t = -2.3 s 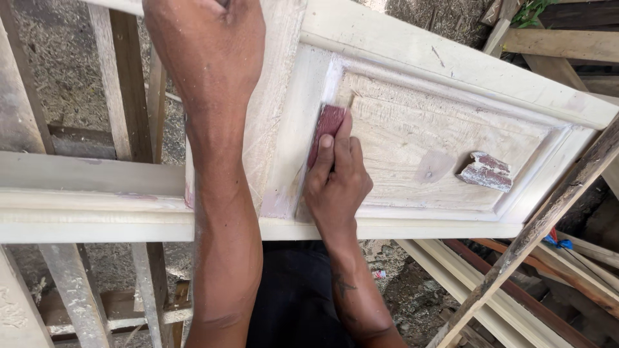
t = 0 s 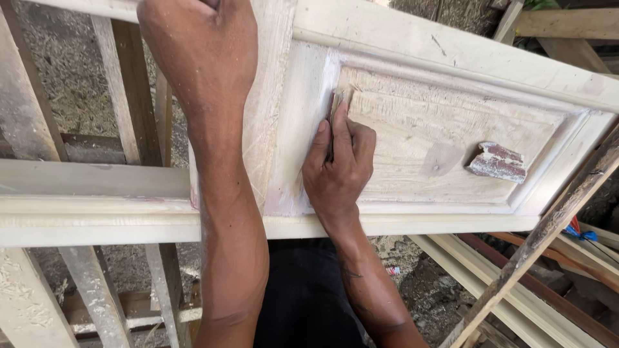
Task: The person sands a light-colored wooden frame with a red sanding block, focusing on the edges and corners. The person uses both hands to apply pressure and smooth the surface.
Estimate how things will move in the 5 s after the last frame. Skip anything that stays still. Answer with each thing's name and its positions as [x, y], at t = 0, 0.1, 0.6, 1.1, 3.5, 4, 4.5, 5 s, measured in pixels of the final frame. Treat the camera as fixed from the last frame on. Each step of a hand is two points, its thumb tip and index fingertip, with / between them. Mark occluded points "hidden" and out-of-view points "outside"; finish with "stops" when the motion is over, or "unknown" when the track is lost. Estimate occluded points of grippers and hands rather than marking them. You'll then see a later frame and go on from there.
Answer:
folded red sandpaper: [339, 108] [344, 90] [346, 106] [336, 103] [332, 103] [338, 102] [317, 113] [326, 93]
flat wooden stick: [337, 130] [339, 130] [347, 128] hidden hidden hidden [306, 152] [309, 147]
left hand: outside/[221, 5] outside/[225, 15] outside/[221, 29] outside/[226, 10] unknown
right hand: [325, 124]/[341, 101] [334, 105]/[350, 82] [340, 114]/[355, 91] [328, 108]/[341, 79] [333, 110]/[347, 85] [336, 112]/[348, 88] [323, 119]/[327, 94] [314, 103]/[327, 89]

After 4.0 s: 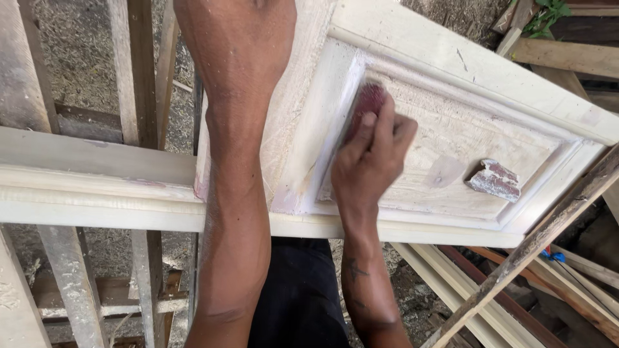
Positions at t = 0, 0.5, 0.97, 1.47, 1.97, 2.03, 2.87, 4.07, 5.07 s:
folded red sandpaper: [367, 106] [346, 116] [358, 97] [357, 92] [347, 107] [349, 99] [370, 109] [398, 85] [402, 87]
flat wooden stick: hidden [331, 155] [334, 150] [338, 145] [343, 139] [344, 138] [367, 131] hidden hidden
right hand: [364, 116]/[379, 94] [350, 123]/[359, 98] [345, 106]/[358, 93] [346, 94]/[359, 83] [334, 117]/[348, 104] [338, 105]/[352, 93] [353, 131]/[384, 102] [340, 151]/[365, 135] [351, 153]/[384, 109]

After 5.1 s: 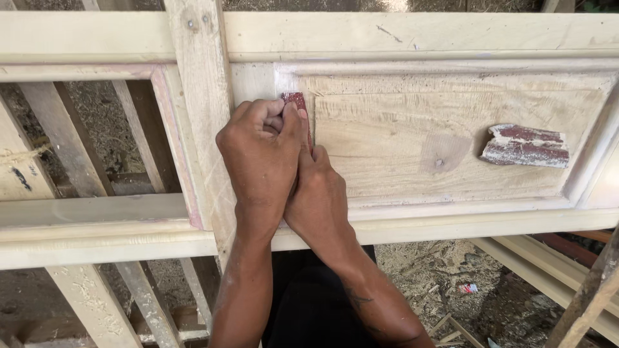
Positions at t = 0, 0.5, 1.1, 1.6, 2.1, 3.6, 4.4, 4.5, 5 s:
folded red sandpaper: [296, 108] [293, 127] [286, 129] [271, 140] [280, 155] [354, 153] [350, 143] [351, 139] [297, 108]
flat wooden stick: hidden hidden hidden hidden [287, 197] [368, 174] [360, 157] [360, 149] [308, 116]
left hand: [292, 100]/[290, 103] [194, 99]/[200, 104] [125, 104]/[142, 97] [130, 104]/[151, 97] [134, 100]/[158, 112] [137, 81]/[163, 84] [168, 77]/[189, 83] [170, 74]/[191, 81] [157, 78]/[180, 81]
right hand: [278, 171]/[301, 128] [285, 163]/[298, 125] [280, 162]/[290, 126] [267, 169]/[273, 136] [276, 175]/[296, 145] [357, 165]/[363, 145] [347, 151]/[357, 125] [347, 149]/[360, 125] [311, 124]/[304, 103]

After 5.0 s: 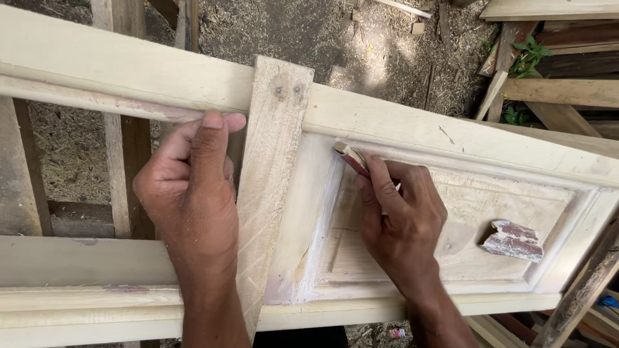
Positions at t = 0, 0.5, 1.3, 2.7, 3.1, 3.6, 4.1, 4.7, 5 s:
folded red sandpaper: [356, 162] [358, 165] [346, 164] [572, 262] [443, 252] [326, 241] [320, 219] [318, 196] [316, 207]
flat wooden stick: [368, 174] [379, 172] [370, 168] [431, 258] [394, 242] stops
left hand: [214, 113]/[237, 118] [201, 126]/[224, 126] [203, 131]/[227, 131] [445, 298]/[430, 274] [375, 270]/[373, 256] [217, 154]/[226, 166] [207, 148]/[216, 150] [205, 143]/[217, 140] [205, 136]/[215, 132]
right hand: [368, 183]/[370, 160] [366, 172]/[367, 163] [360, 172]/[357, 164] [600, 281]/[587, 262] [452, 256]/[475, 235] [325, 244]/[334, 227] [301, 252]/[320, 216] [305, 224]/[315, 190] [305, 234]/[313, 200]

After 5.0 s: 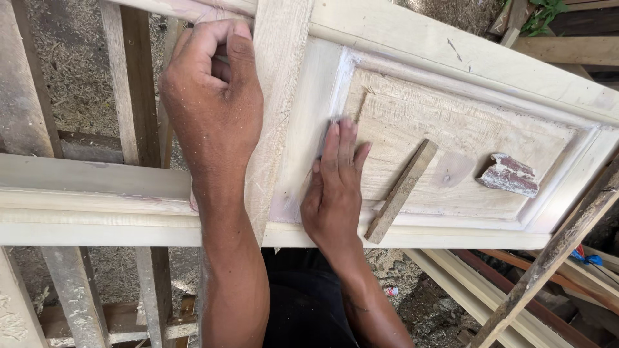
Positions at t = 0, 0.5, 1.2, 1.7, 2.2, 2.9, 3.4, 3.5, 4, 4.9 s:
folded red sandpaper: [336, 130] [345, 97] [347, 99] [336, 145] [329, 157] [325, 156] [333, 115] [336, 113] [325, 130] [328, 151]
left hand: [239, 28]/[248, 27] [242, 25]/[249, 30] [247, 24]/[257, 29] [243, 33]/[252, 39] [235, 39]/[240, 41] [231, 36]/[237, 47] [230, 31]/[234, 32] [230, 31]/[235, 36] [225, 27]/[228, 31] [227, 43]/[237, 77]
right hand: [322, 160]/[334, 121] [331, 138]/[344, 95] [333, 152]/[346, 102] [324, 169]/[332, 144] [320, 158]/[333, 143] [326, 146]/[330, 147] [335, 107]/[328, 118] [337, 105]/[332, 125] [326, 116]/[328, 110] [326, 150]/[327, 151]

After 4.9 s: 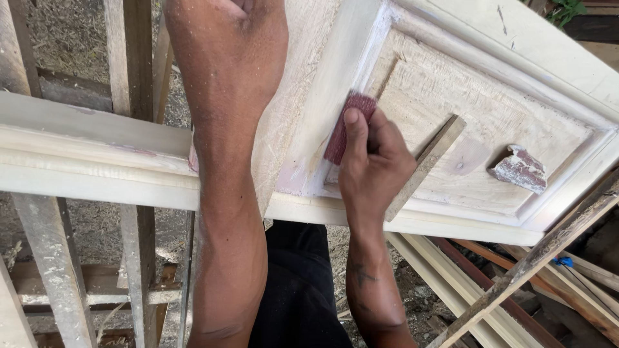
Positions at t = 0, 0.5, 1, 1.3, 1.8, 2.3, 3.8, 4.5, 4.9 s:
folded red sandpaper: [349, 126] [350, 147] [365, 111] [432, 136] [350, 167] [341, 162] [337, 152] [329, 165] [337, 153]
left hand: outside/[264, 17] outside/[266, 23] outside/[263, 13] outside/[262, 2] unknown
right hand: [348, 124]/[348, 125] [352, 131]/[346, 131] [367, 100]/[359, 99] [444, 118]/[441, 98] [360, 154]/[359, 146] [347, 146]/[355, 139] [342, 137]/[357, 128] [333, 144]/[347, 132] [341, 139]/[344, 130]

